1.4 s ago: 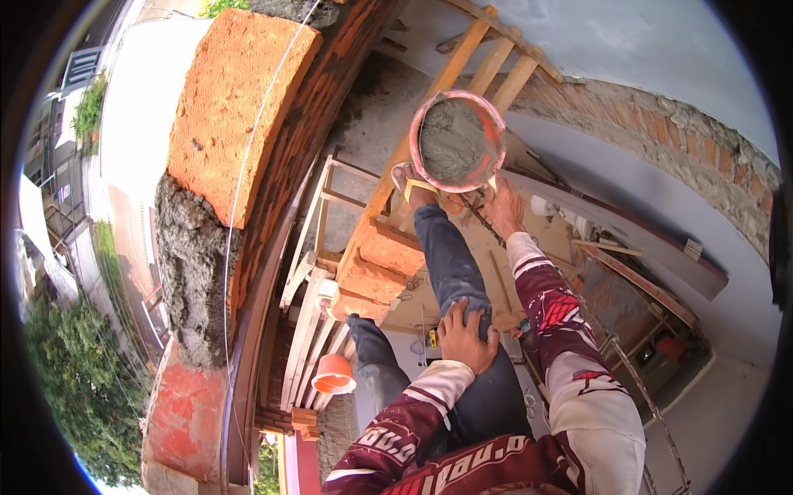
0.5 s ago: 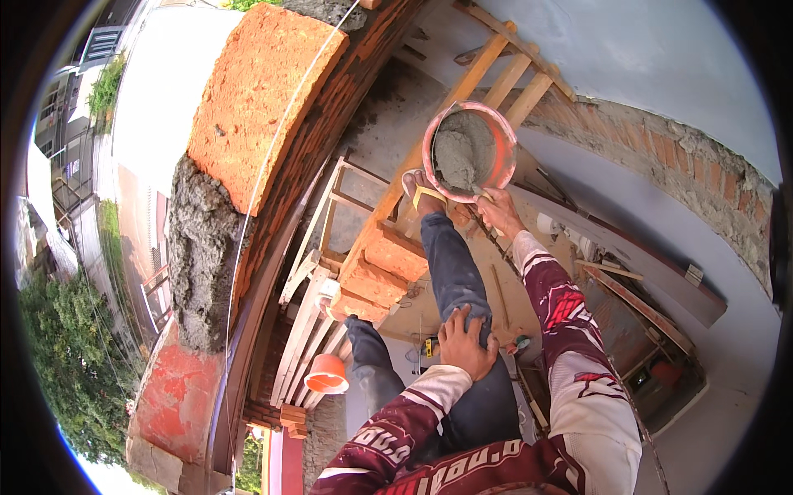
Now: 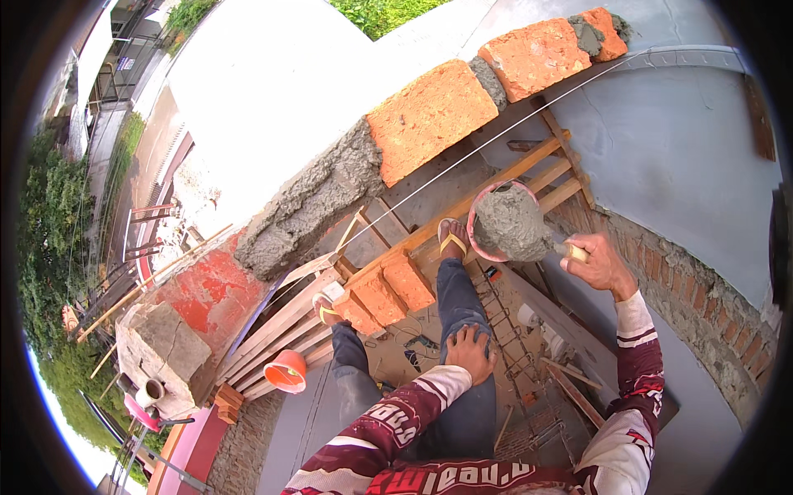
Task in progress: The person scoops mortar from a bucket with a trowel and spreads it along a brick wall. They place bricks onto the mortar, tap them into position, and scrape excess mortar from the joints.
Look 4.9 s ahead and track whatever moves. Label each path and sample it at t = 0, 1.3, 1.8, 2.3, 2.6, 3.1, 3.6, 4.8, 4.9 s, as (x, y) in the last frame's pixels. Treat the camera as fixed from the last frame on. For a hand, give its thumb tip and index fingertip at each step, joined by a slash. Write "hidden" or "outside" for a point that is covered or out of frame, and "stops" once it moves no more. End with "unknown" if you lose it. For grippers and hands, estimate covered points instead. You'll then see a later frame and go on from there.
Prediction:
steel trowel with wooden handle: (540, 238) (525, 103) (509, 111) (506, 86) (557, 69) (474, 195) (367, 247) (505, 254) (518, 254)
left hand: (492, 355)/(484, 335) (355, 374)/(344, 369) (378, 364)/(370, 360) (368, 366)/(362, 364) (367, 366)/(362, 363) (360, 367)/(353, 364) (355, 373)/(348, 369) (470, 370)/(462, 345) (470, 371)/(462, 347)
right hand: (563, 262)/(570, 256) (557, 129)/(592, 134) (543, 136)/(574, 131) (502, 118)/(497, 89) (587, 157)/(599, 129) (478, 229)/(470, 224) (364, 262)/(364, 261) (513, 267)/(516, 261) (529, 263)/(532, 257)

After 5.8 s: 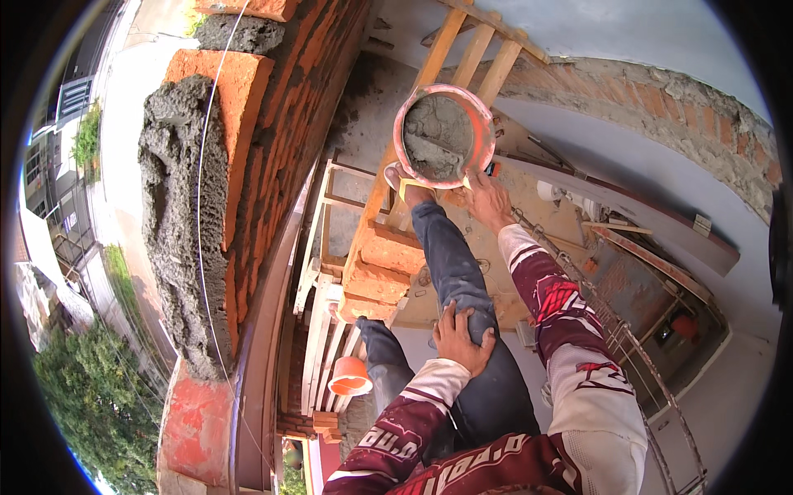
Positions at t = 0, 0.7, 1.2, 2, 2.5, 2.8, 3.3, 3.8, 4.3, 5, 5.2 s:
steel trowel with wooden handle: (456, 172) (448, 177) (469, 166) (442, 168) (506, 118) outside outside (217, 130) (66, 105) hidden (439, 66)
left hand: (488, 332)/(468, 308) (489, 336)/(467, 312) (486, 332)/(466, 307) (487, 331)/(466, 307) (495, 309)/(473, 287) (503, 290)/(478, 270) (502, 296)/(476, 276) (389, 353)/(375, 349) (404, 345)/(394, 342) (393, 350)/(386, 349) (394, 351)/(386, 350)
right hand: (469, 187)/(472, 169) (445, 184)/(448, 188) (477, 179)/(483, 161) (450, 181)/(455, 188) (569, 146)/(577, 131) outside unknown

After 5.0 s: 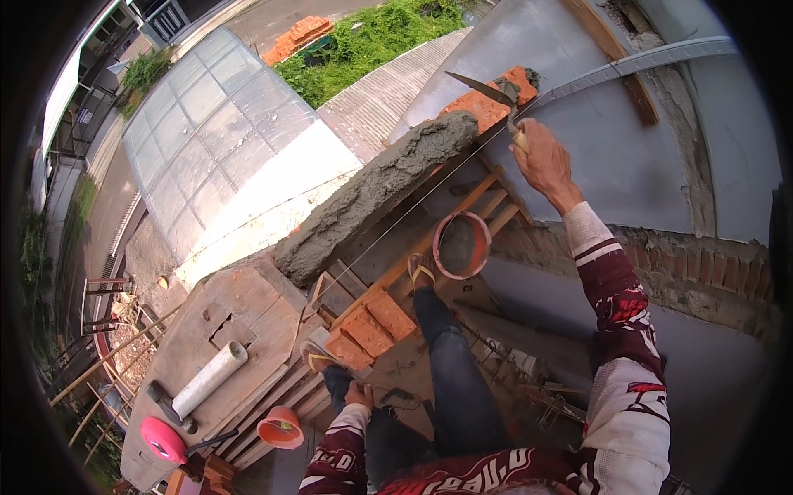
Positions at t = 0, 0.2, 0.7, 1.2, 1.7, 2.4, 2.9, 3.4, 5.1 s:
steel trowel with wooden handle: (506, 104) (506, 188) (419, 205) (478, 270) (459, 271) (453, 277) (461, 273) (457, 262) (413, 346)
pinkish-orange mortar bucket: (462, 245) (462, 245) (462, 245) (462, 245) (462, 245) (464, 247) (472, 241) (449, 249) (436, 307)
left hand: (369, 384)/(361, 383) (371, 384)/(362, 382) (371, 399)/(363, 395) (463, 365)/(448, 348) (456, 338)/(445, 327) (435, 251)/(429, 262) (453, 248)/(442, 256) (423, 275)/(416, 278) (394, 314)/(394, 316)
right hand: (517, 145)/(522, 131) (506, 218)/(510, 208) (420, 225)/(429, 222) (475, 287)/(481, 285) (469, 279)/(471, 274) (456, 282)/(458, 283) (466, 288)/(466, 278) (463, 285)/(465, 275) (426, 355)/(427, 354)

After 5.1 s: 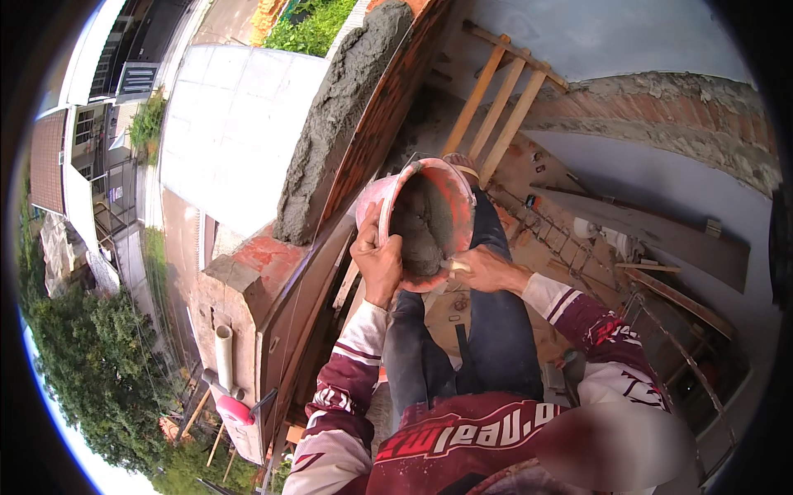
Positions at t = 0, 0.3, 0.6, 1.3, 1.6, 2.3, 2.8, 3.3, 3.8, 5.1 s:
steel trowel with wooden handle: (440, 261) (445, 261) (470, 195) outside (436, 36) (396, 39) outside (387, 16) (435, 76) outside
pinkish-orange mortar bucket: (419, 224) (423, 220) (420, 218) (409, 285) (410, 286) (408, 294) (400, 304) (410, 294) (403, 287) (400, 303)
left hand: (395, 237)/(394, 239) (385, 241)/(383, 220) (395, 250)/(393, 241) (386, 309)/(380, 291) (391, 310)/(387, 295) (396, 313)/(388, 298) (398, 323)/(388, 307) (403, 315)/(398, 303) (395, 315)/(388, 302) (401, 329)/(391, 314)
right hand: (455, 269)/(460, 266) (466, 274)/(468, 272) (491, 220)/(487, 220) outside/(376, 4) (462, 46)/(436, 54) (405, 35)/(418, 53) outside (439, 47)/(434, 28) (451, 98)/(461, 88) outside

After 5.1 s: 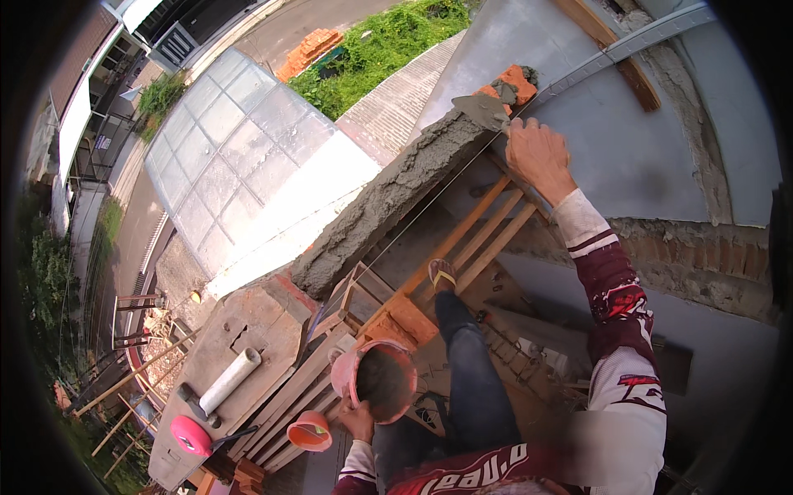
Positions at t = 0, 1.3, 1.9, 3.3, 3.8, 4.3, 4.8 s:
steel trowel with wooden handle: (496, 120) (433, 349) (454, 416) (489, 368) (417, 414) (475, 364) (449, 399)
pinkish-orange mortar bucket: (375, 381) (401, 367) (413, 388) (418, 391) (419, 376) (433, 370) (411, 351)
left hand: (366, 406)/(357, 390) (386, 379)/(378, 351) (359, 395)/(363, 364) (377, 392)/(379, 353) (362, 377)/(367, 339) (393, 371)/(400, 340) (353, 360)/(351, 358)
right hand: (510, 141)/(518, 134) (441, 372)/(445, 356) (470, 432)/(478, 415) (483, 409)/(491, 386) (433, 434)/(433, 430) (471, 391)/(476, 379) (457, 415)/(453, 418)

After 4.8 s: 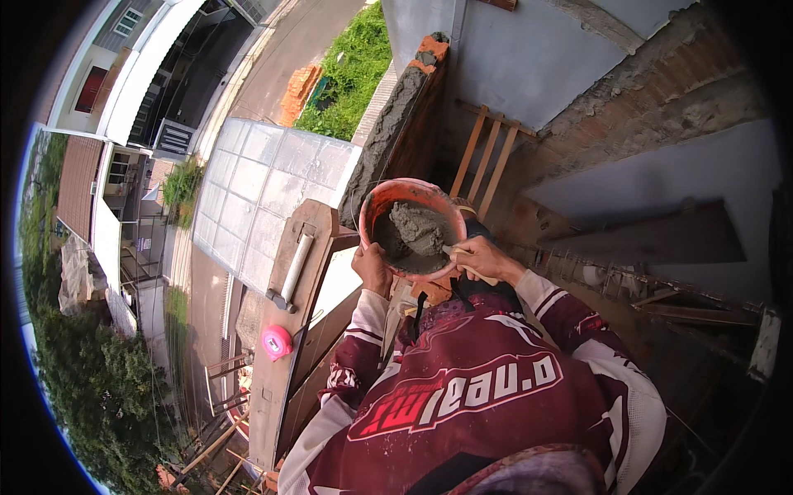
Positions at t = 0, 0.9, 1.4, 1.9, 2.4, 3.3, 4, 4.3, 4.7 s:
steel trowel with wooden handle: (441, 246) (406, 76) (426, 63) (419, 92) (425, 58) (444, 102) (433, 142) (463, 205) (430, 224)
pinkish-orange mortar bucket: (413, 229) (424, 277) (422, 273) (429, 263) (439, 257) (433, 251) (427, 233) (414, 222) (406, 209)
left hand: (377, 246)/(375, 244) (405, 304)/(399, 293) (406, 299)/(401, 289) (409, 289)/(408, 280) (425, 286)/(421, 278) (410, 277)/(410, 269) (409, 258)/(403, 245) (400, 238)/(385, 217) (379, 221)/(369, 195)
right hand: (451, 256)/(455, 265) (410, 76)/(401, 82) (424, 62)/(428, 70) (418, 89)/(427, 98) (432, 61)/(431, 60) (451, 113)/(455, 112) (443, 147)/(441, 157) (487, 220)/(485, 211) (446, 235)/(444, 226)

